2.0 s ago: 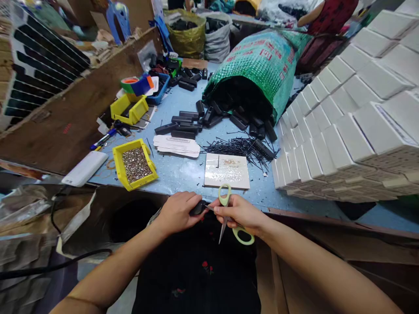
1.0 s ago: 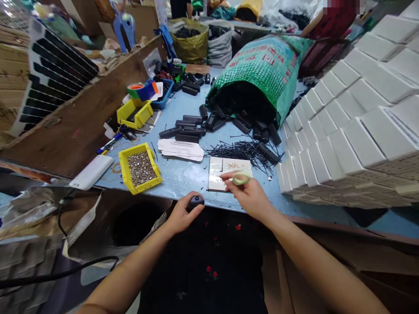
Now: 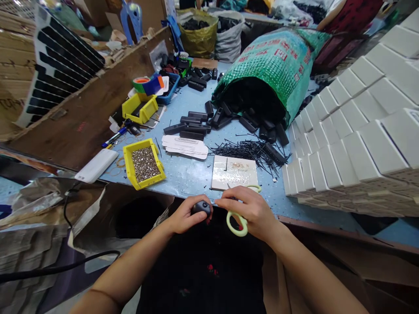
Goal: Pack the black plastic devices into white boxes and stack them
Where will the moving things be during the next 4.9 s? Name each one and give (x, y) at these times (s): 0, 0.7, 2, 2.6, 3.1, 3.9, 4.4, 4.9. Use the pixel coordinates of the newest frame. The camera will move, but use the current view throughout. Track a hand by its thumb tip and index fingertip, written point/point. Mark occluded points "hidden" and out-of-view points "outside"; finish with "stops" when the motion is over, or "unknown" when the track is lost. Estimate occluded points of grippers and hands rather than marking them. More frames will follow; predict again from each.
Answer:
pale green scissors: (236, 212) (232, 209) (139, 108) stops
black plastic device: (202, 208) (201, 210) (140, 207) (248, 191) (260, 197) (260, 172) (258, 175) (254, 176)
left hand: (208, 214)/(211, 214) (209, 217)/(209, 217) (145, 204)/(151, 206) (215, 188)/(217, 182) (207, 180)/(210, 181) (231, 178)/(223, 176) (234, 180)/(222, 183) (228, 183)/(224, 188)
right hand: (229, 204)/(217, 203) (223, 202)/(212, 202) (129, 95)/(129, 93) (241, 200)/(239, 191) (257, 199)/(254, 194) (273, 162)/(268, 164) (268, 164)/(266, 167) (263, 165)/(262, 168)

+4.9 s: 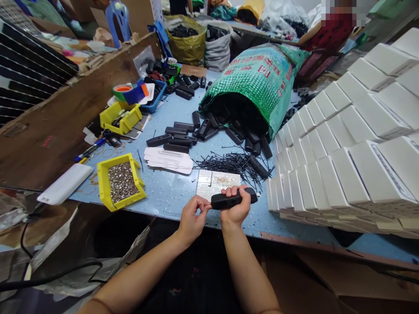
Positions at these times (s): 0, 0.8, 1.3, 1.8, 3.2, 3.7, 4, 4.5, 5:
black plastic device: (233, 199) (237, 200) (240, 198) (241, 186) (226, 191) (225, 191) (224, 196) (225, 193) (225, 193)
small white box: hidden hidden hidden hidden (172, 167) (172, 171) (180, 187) (184, 227) (189, 225)
left hand: (208, 205)/(203, 211) (212, 206)/(214, 209) (212, 203)/(213, 201) (194, 205)/(196, 203) (167, 174)/(169, 161) (172, 189)/(170, 173) (179, 191)/(187, 192) (184, 248)/(190, 193) (206, 233)/(198, 187)
right hand: (242, 188)/(241, 190) (245, 189)/(246, 193) (250, 187)/(250, 189) (237, 182)/(241, 183) (229, 180)/(230, 177) (232, 180)/(232, 178) (230, 185)/(230, 177) (197, 225)/(199, 227) (205, 214)/(196, 199)

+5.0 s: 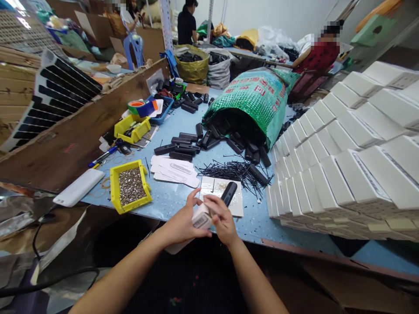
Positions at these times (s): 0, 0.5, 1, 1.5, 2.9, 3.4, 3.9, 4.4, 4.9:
black plastic device: (228, 194) (228, 194) (230, 196) (211, 185) hidden hidden hidden hidden hidden
small white box: (194, 223) (192, 223) (178, 200) (197, 205) (184, 204) outside outside stops
left hand: (210, 233)/(202, 190) (205, 224)/(199, 186) (169, 189)/(173, 188) (185, 203)/(196, 209) (194, 203)/(183, 178) (228, 177)/(219, 164) (405, 159)/(389, 140) outside/(384, 139) outside/(382, 132)
right hand: (210, 214)/(201, 201) (206, 210)/(198, 200) (228, 199)/(225, 191) (209, 195)/(217, 182) (190, 198)/(185, 190) unknown

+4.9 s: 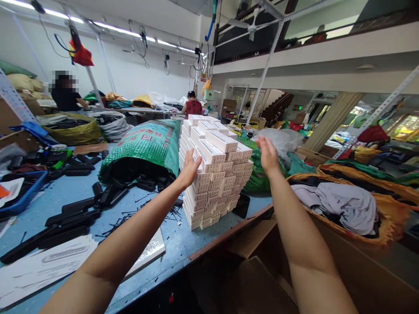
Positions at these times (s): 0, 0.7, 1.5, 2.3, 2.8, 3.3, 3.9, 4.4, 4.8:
black plastic device: (64, 237) (64, 237) (64, 237) (64, 237) (102, 246) (107, 242) (111, 242) (129, 234) (128, 243)
small white box: hidden hidden hidden hidden hidden hidden hidden (63, 255) (52, 255)
right hand: (257, 137)/(251, 138) (250, 149)/(250, 147) (254, 144)/(248, 144) (96, 233)/(93, 231) (109, 244)/(112, 238) (121, 224)/(122, 227) (125, 226)/(127, 229) (127, 232)/(133, 231) (134, 229)/(138, 220)

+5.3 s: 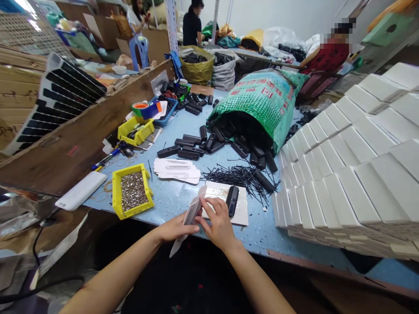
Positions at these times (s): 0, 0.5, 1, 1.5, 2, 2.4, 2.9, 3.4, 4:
black plastic device: (232, 201) (232, 201) (232, 201) (236, 200) (208, 185) (204, 196) (207, 185) (187, 195) hidden
small white box: (189, 220) (203, 212) (195, 222) (179, 200) (178, 193) (190, 198) (194, 202) (187, 199) (192, 202)
left hand: (199, 227)/(205, 214) (199, 230)/(204, 195) (209, 226)/(202, 187) (172, 191)/(175, 190) (176, 198)/(173, 196) (189, 203)/(187, 187) (191, 212)/(195, 195) (192, 206)/(186, 186) (197, 211)/(193, 189)
right hand: (199, 215)/(202, 196) (216, 214)/(215, 213) (206, 213)/(200, 201) (229, 204)/(234, 193) (207, 190)/(219, 182) (205, 196)/(215, 191) (201, 193)/(207, 180) (224, 159)/(222, 160) (196, 195)/(191, 188)

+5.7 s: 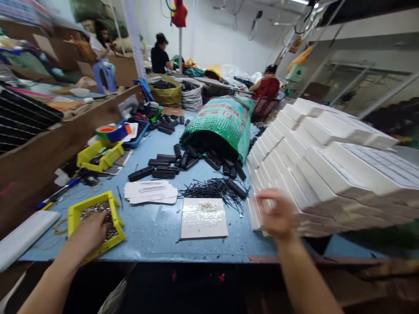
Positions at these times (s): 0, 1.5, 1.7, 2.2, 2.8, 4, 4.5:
black plastic device: (164, 174) (204, 212) (205, 214) (217, 207) (213, 214) (214, 212) (196, 213)
small white box: hidden hidden (155, 189) (157, 189) (154, 201) (171, 246) (170, 220)
left hand: (109, 217)/(109, 217) (187, 223)/(178, 228) (188, 225)/(181, 231) (155, 197)/(154, 182) (159, 206)/(161, 203) (187, 243)/(181, 208) (162, 216)/(167, 215)

